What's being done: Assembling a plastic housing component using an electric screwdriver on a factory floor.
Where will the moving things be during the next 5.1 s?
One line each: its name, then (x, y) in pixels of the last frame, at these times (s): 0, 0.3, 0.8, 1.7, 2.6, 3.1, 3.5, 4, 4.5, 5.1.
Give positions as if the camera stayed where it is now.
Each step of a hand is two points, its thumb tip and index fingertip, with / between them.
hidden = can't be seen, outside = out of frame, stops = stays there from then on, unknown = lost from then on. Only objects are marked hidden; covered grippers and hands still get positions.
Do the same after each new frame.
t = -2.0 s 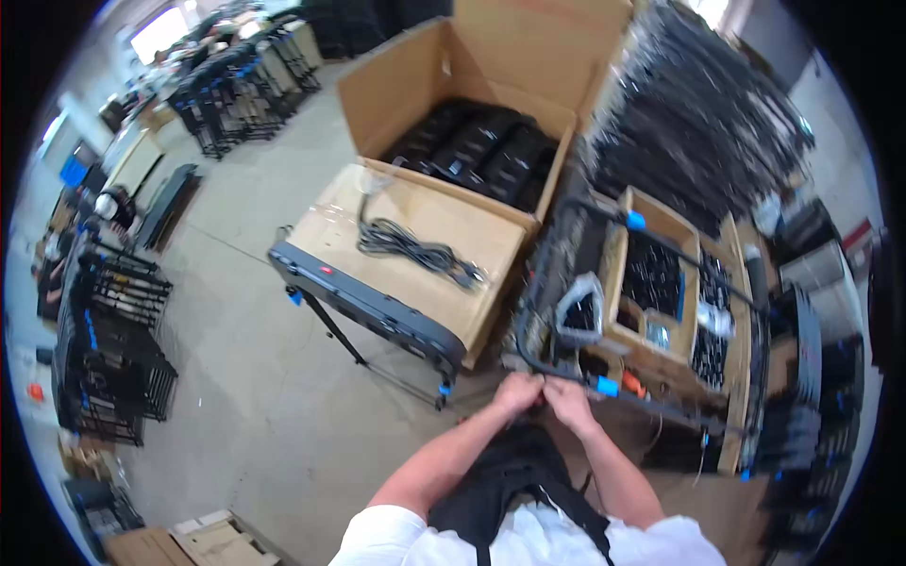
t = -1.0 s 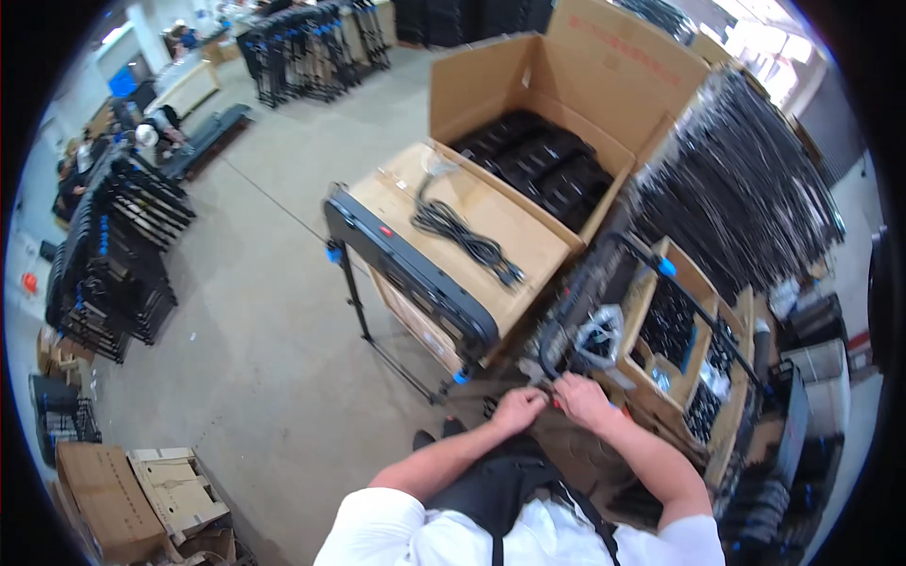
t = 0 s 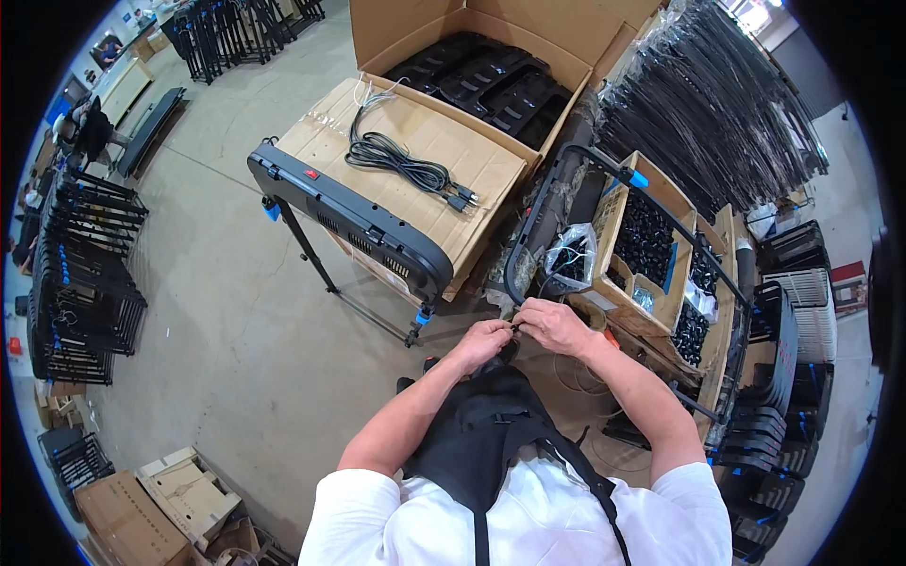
black power cord: (510, 348) (508, 348) (512, 351) (485, 363) (491, 364) (486, 355) (494, 347) (504, 357) (494, 345) (488, 338)
left hand: (512, 333)/(518, 335) (510, 333)/(517, 337) (509, 334)/(514, 340) (499, 330)/(502, 340) (499, 324)/(502, 336) (496, 322)/(497, 333) (513, 313)/(511, 327) (532, 287)/(516, 297) (540, 290)/(524, 285) (543, 286)/(525, 283)
right hand: (525, 330)/(520, 323) (523, 330)/(520, 323) (519, 334)/(518, 330) (509, 333)/(515, 331) (512, 383)/(521, 347) (514, 382)/(527, 343) (513, 381)/(546, 347) (502, 380)/(532, 346) (498, 368)/(526, 337) (502, 371)/(519, 333)

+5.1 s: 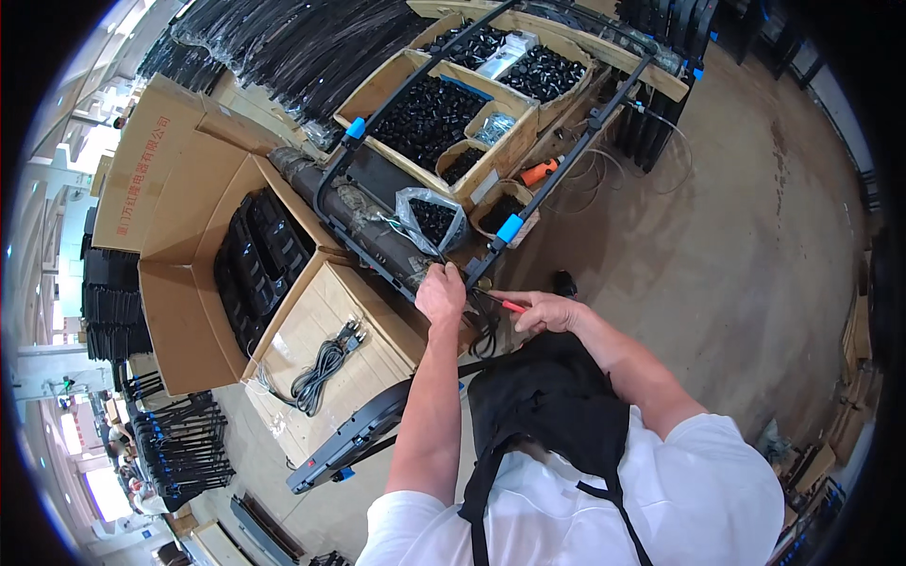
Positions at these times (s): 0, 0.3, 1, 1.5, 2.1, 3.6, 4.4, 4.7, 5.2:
black vented plastic housing cover: (279, 241) (279, 241) (279, 241) (279, 241) (271, 235) (384, 235) (371, 237) stops
red-handled pliers: (504, 303) (514, 306) (525, 224) (490, 274) stops
black power cord: (486, 337) (491, 337) (516, 274) (494, 330) stops
black tube frame with blue clips: (362, 255) (362, 255) (362, 255) (339, 240) (300, 157) (357, 258) stops
left hand: (450, 261)/(447, 275) (447, 263)/(444, 276) (496, 221)/(489, 231) (291, 274)/(287, 285) (288, 265)/(285, 270) (421, 293)/(404, 293) (465, 212)/(461, 210) (509, 228)/(508, 213) (505, 245)/(506, 240)
right hand: (523, 329)/(493, 296) (541, 315)/(530, 305) (544, 238)/(543, 234) (551, 274)/(552, 272) (549, 181)/(542, 183) (401, 233)/(402, 230) (544, 158)/(547, 174) (599, 195)/(600, 206) (549, 195)/(549, 204)

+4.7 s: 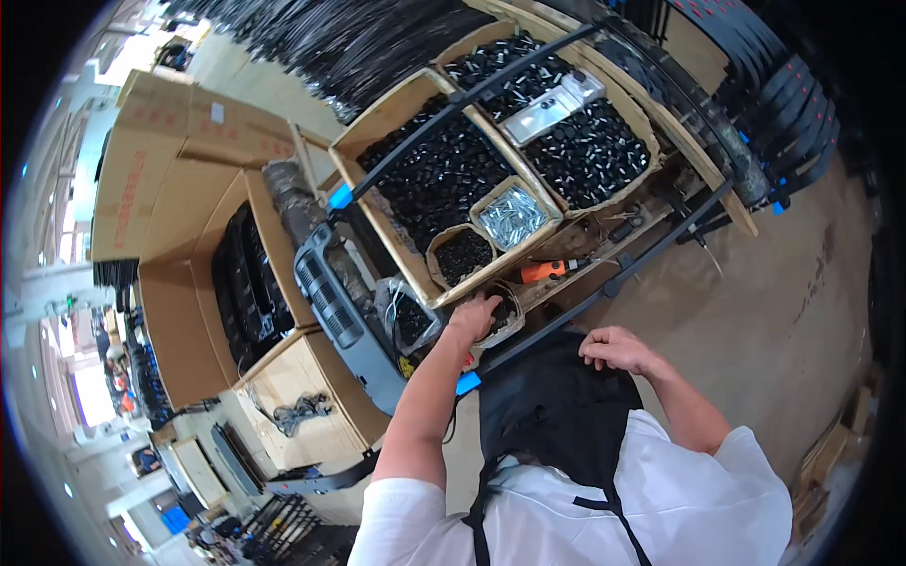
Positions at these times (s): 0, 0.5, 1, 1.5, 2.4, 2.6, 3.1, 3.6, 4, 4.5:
orange electric screwdriver: (545, 270) (545, 270) (553, 269) (623, 287) (584, 312) (520, 342) (461, 325) (416, 335) (375, 342) (322, 328)
handful of small black screws: hidden hidden hidden (485, 320) (463, 313) (467, 330) (457, 339) (426, 342) (399, 346) (396, 347)
left hand: (494, 322)/(499, 302) (489, 327)/(493, 318) (496, 311)/(498, 315) (493, 303)/(496, 312) (448, 296)/(461, 291) (446, 308)/(455, 299) (431, 325)/(443, 316) (397, 331)/(411, 326) (375, 338)/(383, 332) (375, 340)/(380, 327)
right hand: (585, 351)/(583, 357) (547, 301)/(544, 307) (539, 266)/(544, 275) (602, 291)/(596, 282) (554, 337)/(541, 277) (505, 362)/(473, 325) (451, 349)/(424, 314) (412, 354)/(392, 325) (377, 359)/(355, 334) (325, 348)/(307, 323)

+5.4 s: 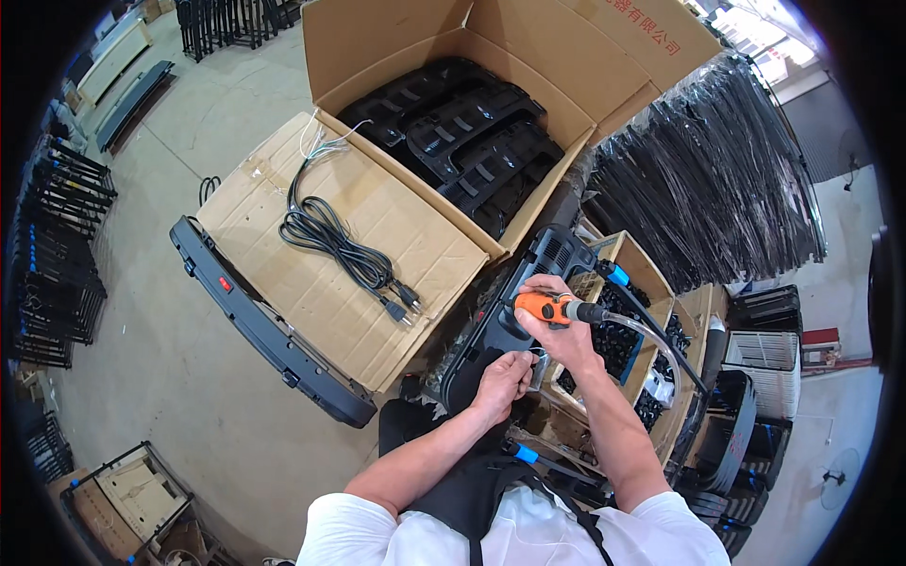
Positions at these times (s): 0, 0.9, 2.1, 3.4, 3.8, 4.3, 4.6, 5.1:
orange electric screwdriver: (548, 307) (554, 307) (581, 477) (557, 475) (537, 471) (534, 464) (554, 474) (541, 473)
handful of small black screws: hidden hidden (502, 464) hidden hidden hidden (468, 452) (472, 449)
left hand: (528, 355)/(536, 362) (529, 356)/(541, 362) (497, 437)/(507, 443) (489, 412)/(495, 401) (491, 412)/(494, 404) (462, 426)/(474, 425) (467, 428)/(479, 435) (467, 424)/(482, 429)
right hand: (520, 314)/(530, 285) (529, 315)/(538, 286) (557, 483)/(570, 460) (533, 476)/(547, 453) (516, 473)/(523, 453) (513, 468)/(517, 449) (525, 478)/(537, 453) (514, 477)/(522, 452)

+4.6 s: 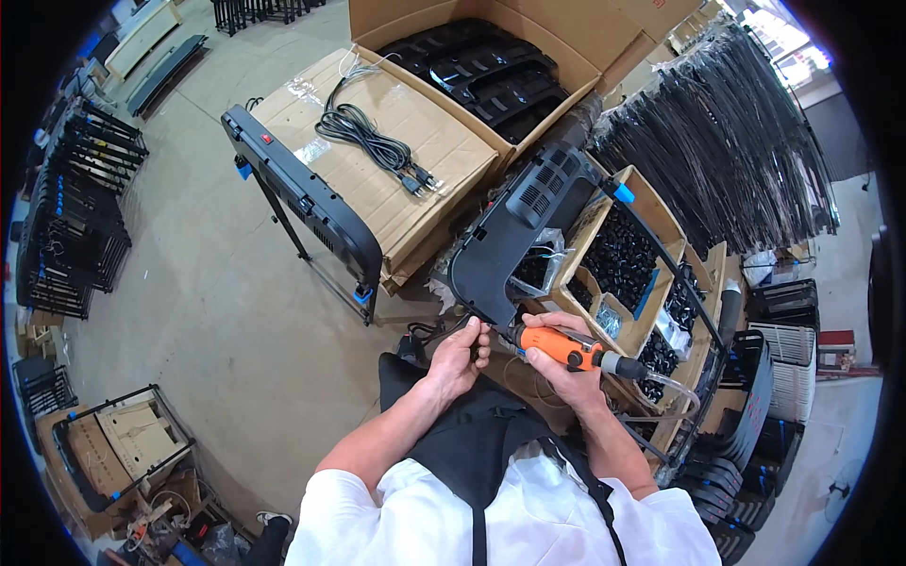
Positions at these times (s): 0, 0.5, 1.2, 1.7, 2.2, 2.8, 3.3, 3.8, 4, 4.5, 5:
orange electric screwdriver: (562, 348) (548, 347) (515, 319) (523, 316) (561, 295) (570, 270) (554, 259) (518, 251) (509, 250) stops
handful of small black screws: (474, 348) (478, 343) hidden hidden (469, 306) (477, 299) (483, 299) hidden hidden hidden hidden
left hand: (474, 320)/(486, 329) (474, 314)/(490, 321) (476, 327)/(491, 337) (473, 331)/(490, 333) (469, 276)/(486, 280) (477, 268)/(498, 269) (479, 270)/(500, 270) (483, 292)/(498, 297) (480, 291)/(496, 293) (474, 285)/(489, 290) (474, 284)/(487, 295)
right hand: (530, 353)/(543, 320) (519, 351)/(527, 318) (490, 324)/(494, 301) (496, 321)/(504, 291) (532, 303)/(548, 267) (543, 277)/(554, 246) (526, 265)/(538, 234) (491, 258)/(500, 226) (483, 258)/(485, 231) stops

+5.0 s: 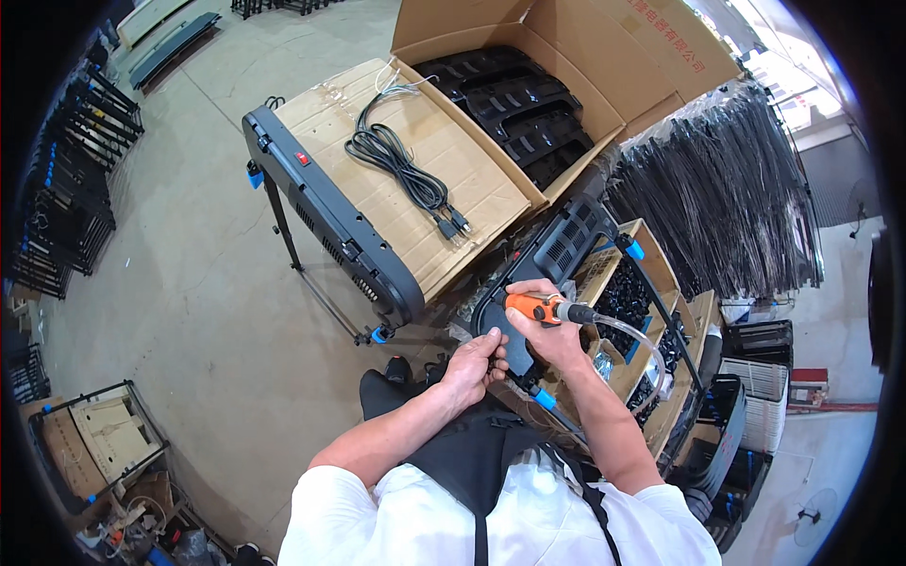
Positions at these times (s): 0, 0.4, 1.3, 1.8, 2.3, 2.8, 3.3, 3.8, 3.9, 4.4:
orange electric screwdriver: (538, 308) (583, 318) (683, 305) (673, 243) (657, 230) (651, 229) (677, 237) (676, 234) (678, 233) (658, 208)
handful of small black screws: hidden (493, 347) (612, 308) (598, 315) (598, 294) (598, 274) (597, 254) (603, 247) (606, 246) (608, 261)
left hand: (494, 330)/(505, 341) (493, 316)/(506, 325) (610, 284)/(620, 294) (597, 297)/(605, 306) (608, 278)/(613, 284) (607, 278)/(612, 283) (598, 235)/(605, 240) (601, 226)/(608, 229) (603, 226)/(610, 227) (606, 241)/(615, 245)
right hand: (512, 312)/(519, 286) (552, 324)/(569, 287) (667, 299)/(678, 283) (660, 238)/(667, 226) (643, 229)/(646, 218) (637, 231)/(640, 220) (662, 234)/(668, 218) (661, 232)/(667, 216) (662, 230)/(668, 215) (643, 206)/(650, 192)

